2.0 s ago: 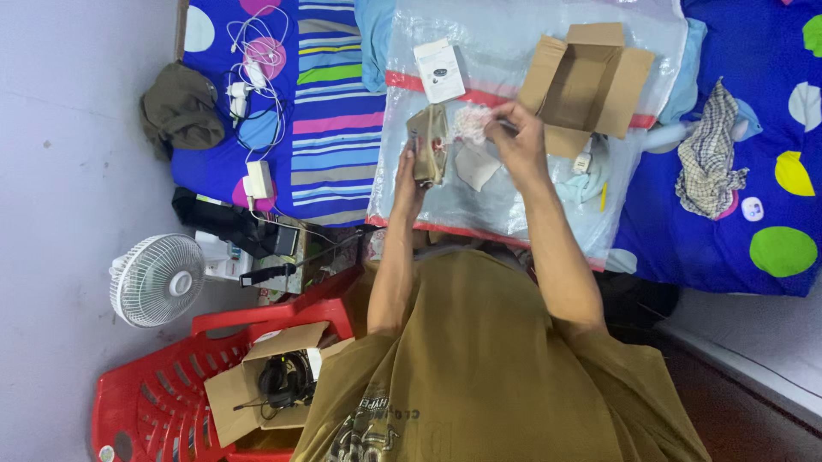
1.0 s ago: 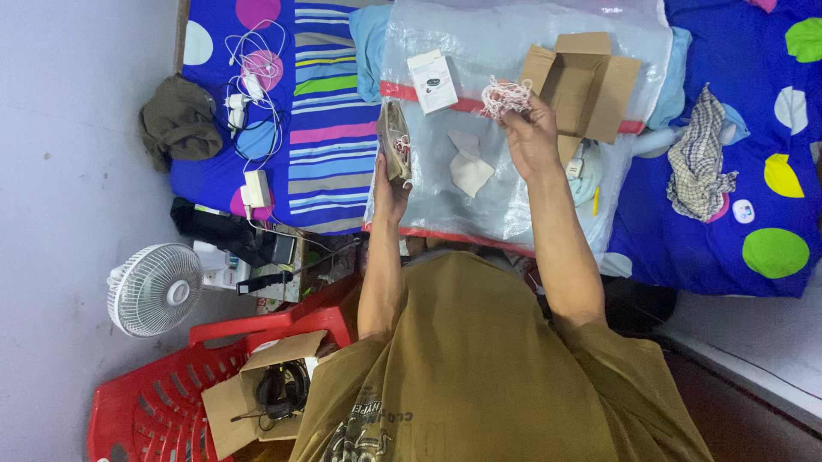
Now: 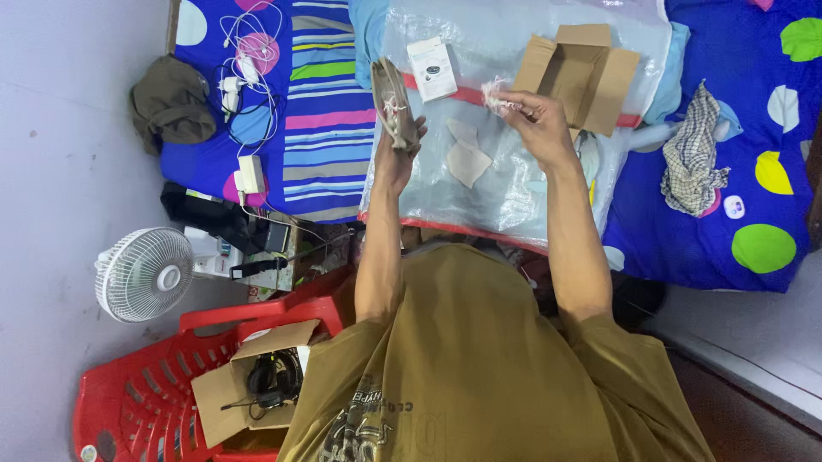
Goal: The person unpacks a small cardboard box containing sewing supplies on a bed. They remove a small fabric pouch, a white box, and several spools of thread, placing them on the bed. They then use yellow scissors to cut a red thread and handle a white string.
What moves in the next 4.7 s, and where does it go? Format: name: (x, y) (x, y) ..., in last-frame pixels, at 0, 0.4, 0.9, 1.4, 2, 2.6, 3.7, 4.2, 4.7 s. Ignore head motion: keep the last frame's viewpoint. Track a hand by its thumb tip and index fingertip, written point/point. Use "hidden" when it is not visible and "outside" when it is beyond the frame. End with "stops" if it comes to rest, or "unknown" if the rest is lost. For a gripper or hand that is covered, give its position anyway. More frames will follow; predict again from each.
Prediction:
khaki fabric pouch: (394, 105) (413, 102) (407, 119) (401, 121) (403, 119) (397, 119) (437, 117) (444, 124) (449, 126)
large tangle of white and pink string: (496, 96) (496, 104) (506, 103) (501, 104) (514, 98) (519, 95) hidden hidden hidden
small tangle of white and pink string: (393, 109) (423, 104) (410, 127) (402, 129) (404, 128) (392, 128) hidden (448, 142) (470, 127)
left hand: (389, 121)/(404, 107) (394, 121)/(396, 104) (377, 130)/(421, 125) (370, 135)/(416, 122) (357, 142)/(415, 119) (360, 141)/(413, 118) (431, 142)/(440, 114) (451, 162)/(418, 101) (468, 177)/(412, 104)
right hand: (500, 114)/(494, 92) (500, 109)/(497, 89) (519, 94)/(511, 91) (497, 108)/(505, 84) (508, 103)/(518, 82) (524, 81)/(527, 80) (441, 147)/(446, 124) (475, 152)/(464, 128) (464, 159)/(467, 144)

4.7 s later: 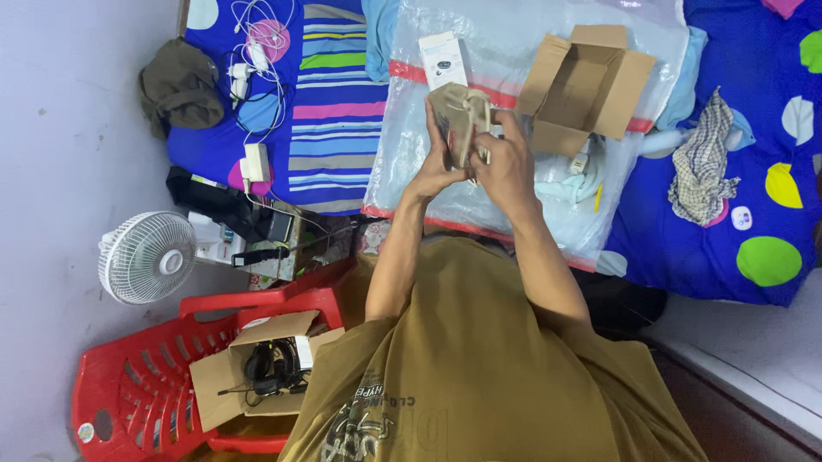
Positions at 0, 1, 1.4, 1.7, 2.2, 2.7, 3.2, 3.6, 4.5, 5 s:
khaki fabric pouch: (457, 122) (425, 127) (405, 119) (410, 125) (438, 117) (442, 126) (442, 122) (441, 125) (435, 126) (412, 132)
small tangle of white and pink string: (479, 123) (545, 82) (479, 96) hidden hidden hidden hidden hidden hidden hidden
small white translucent wad: hidden hidden hidden hidden hidden (459, 123) (462, 121) (527, 99) hidden hidden
dark teal thread spool: hidden hidden hidden hidden hidden hidden hidden hidden (457, 121) (484, 98)
left hand: (474, 175)/(422, 98) (430, 158)/(396, 113) (412, 149)/(378, 114) (416, 155)/(384, 111) (449, 164)/(405, 104) (453, 168)/(408, 105) (454, 168)/(410, 106) (448, 166)/(413, 103) (448, 165)/(403, 112) (426, 163)/(389, 113)
right hand: (472, 156)/(476, 141) (548, 83)/(546, 76) (493, 100)/(486, 88) (499, 105)/(498, 87) (451, 143)/(456, 128) (468, 133)/(466, 123) (469, 140)/(471, 130) (521, 115)/(533, 118) (479, 129)/(480, 121) (504, 114)/(507, 107)

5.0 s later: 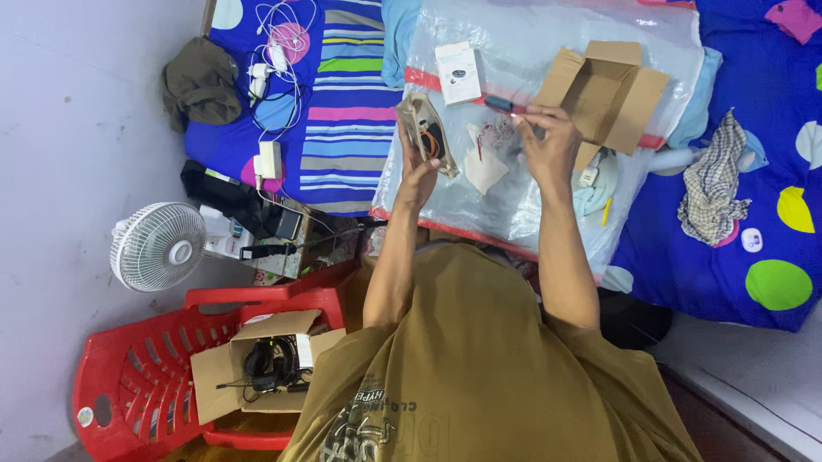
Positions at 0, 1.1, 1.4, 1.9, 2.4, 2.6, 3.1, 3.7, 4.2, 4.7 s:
khaki fabric pouch: (425, 133) (433, 128) (451, 120) (450, 121) (428, 124) (427, 123) (445, 124) (477, 125) stops
left hand: (438, 165)/(402, 114) (455, 155)/(400, 113) (466, 168)/(416, 108) (462, 171)/(414, 106) (438, 157)/(401, 109) (436, 156)/(398, 112) (449, 165)/(416, 103) (483, 188)/(442, 106) (468, 181)/(444, 111) (475, 178)/(450, 105)
right hand: (518, 121)/(522, 114) (514, 119)/(513, 114) (469, 145)/(471, 122) (468, 149)/(476, 126) (520, 124)/(527, 113) (531, 124)/(544, 113) (491, 134)/(491, 124) (472, 142)/(486, 105) (470, 154)/(477, 133) (479, 166)/(478, 155)

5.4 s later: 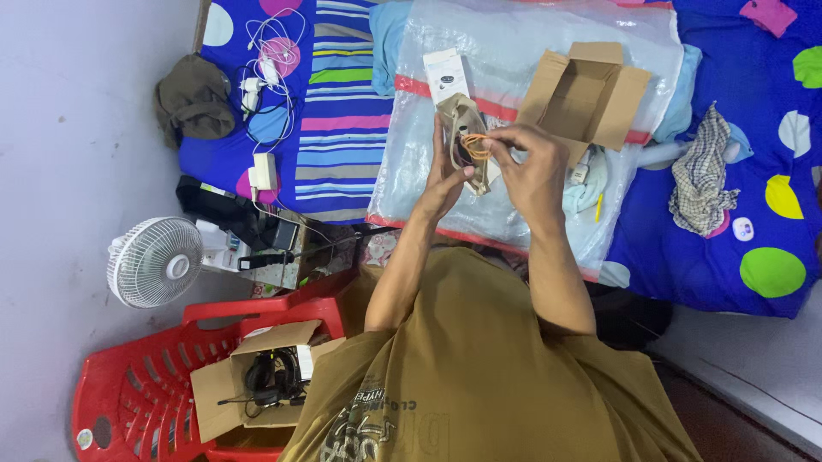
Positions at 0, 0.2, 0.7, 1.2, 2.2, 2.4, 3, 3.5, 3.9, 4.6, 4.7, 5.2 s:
khaki fabric pouch: (464, 137) (464, 140) (461, 142) (416, 131) (388, 126) (389, 127) (400, 127) (385, 132) (414, 118) (441, 110) stops
orange rubber bands: (474, 145) (477, 147) (503, 139) (519, 128) hidden hidden (454, 147) stops
left hand: (473, 172)/(439, 115) (476, 174)/(440, 117) (473, 171)/(436, 119) (432, 144)/(384, 131) (405, 137)/(357, 130) (404, 138)/(360, 131) (415, 138)/(374, 126) (397, 144)/(359, 132) (436, 155)/(394, 99) (445, 178)/(414, 83) (437, 176)/(416, 87) (445, 173)/(411, 81)
right hand: (488, 139)/(492, 131) (484, 139)/(489, 129) (504, 125)/(503, 130) (517, 113)/(511, 119) (504, 197)/(503, 188) (511, 173)/(511, 173) (514, 150)/(509, 137) (518, 138)/(512, 134) (504, 119)/(498, 110) (433, 132)/(444, 92) (445, 140)/(452, 123) (459, 166)/(459, 156)

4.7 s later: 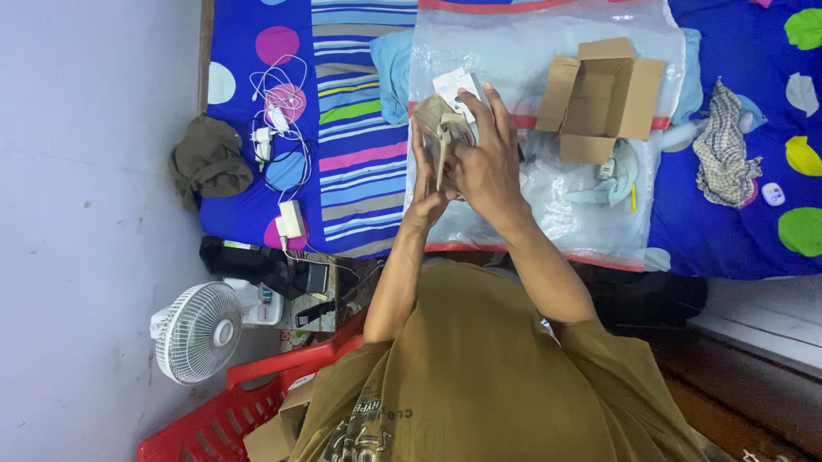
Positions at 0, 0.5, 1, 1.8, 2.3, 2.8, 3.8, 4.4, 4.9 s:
khaki fabric pouch: (442, 135) (440, 134) (441, 129) (415, 152) (383, 166) (386, 166) (391, 154) (409, 130) (420, 142)
red rubber bands: hidden hidden hidden (474, 139) (466, 146) (456, 141) (439, 150) stops
left hand: (446, 196)/(412, 116) (452, 193)/(406, 111) (447, 193)/(411, 114) (427, 182)/(394, 133) (396, 175)/(357, 162) (400, 177)/(360, 163) (417, 188)/(365, 141) (422, 186)/(377, 138) (416, 176)/(388, 131)
right hand: (448, 161)/(452, 143) (466, 183)/(464, 174) (455, 178)/(451, 146) (476, 138)/(478, 137) (463, 150)/(461, 145) (455, 138)/(449, 135) (415, 184)/(404, 166) (411, 161)/(417, 135) (416, 169)/(418, 145)

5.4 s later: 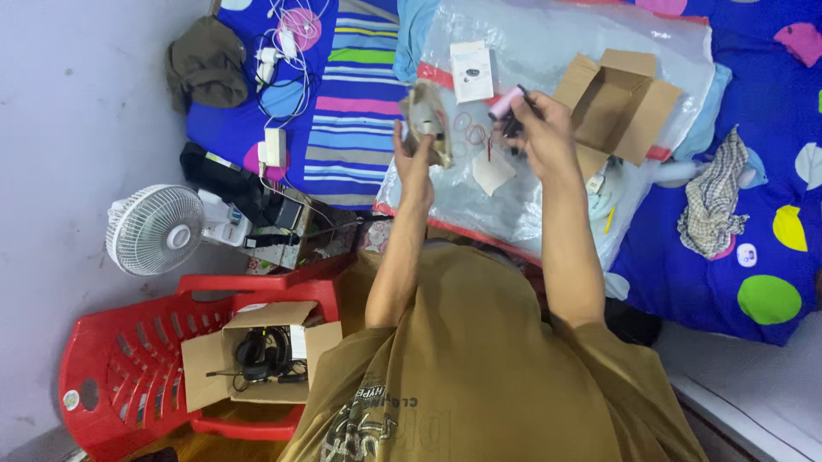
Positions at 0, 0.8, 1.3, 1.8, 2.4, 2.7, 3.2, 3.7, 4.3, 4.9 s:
khaki fabric pouch: (428, 123) (372, 136) (399, 138) (434, 127) (473, 121) (470, 119) (428, 134) (418, 127) (448, 116) (446, 114)
pink thread spool: (506, 103) (489, 124) (489, 124) (489, 124) (489, 124) (489, 124) (489, 124) (489, 124) hidden hidden
second black thread spool: (528, 103) (529, 132) (529, 143) (501, 146) (501, 146) (501, 146) (501, 146) (501, 146) hidden hidden
cream thread spool: hidden (377, 139) (404, 139) (432, 124) (478, 125) (498, 126) (530, 127) (513, 143) hidden hidden
left hand: (431, 136)/(399, 122) (377, 147)/(348, 134) (405, 149)/(374, 134) (449, 155)/(398, 112) (471, 166)/(430, 103) (460, 160)/(428, 108) (426, 144)/(406, 130) (421, 142)/(390, 120) (459, 165)/(410, 105) (462, 165)/(412, 106)
right hand: (517, 101)/(509, 107) (505, 117)/(522, 104) (516, 145)/(537, 126) (523, 131)/(524, 121) (479, 147)/(486, 121) (466, 158)/(477, 129) (548, 127)/(554, 124) (514, 148)/(519, 146) (464, 142)/(465, 123) (460, 149)/(460, 116)

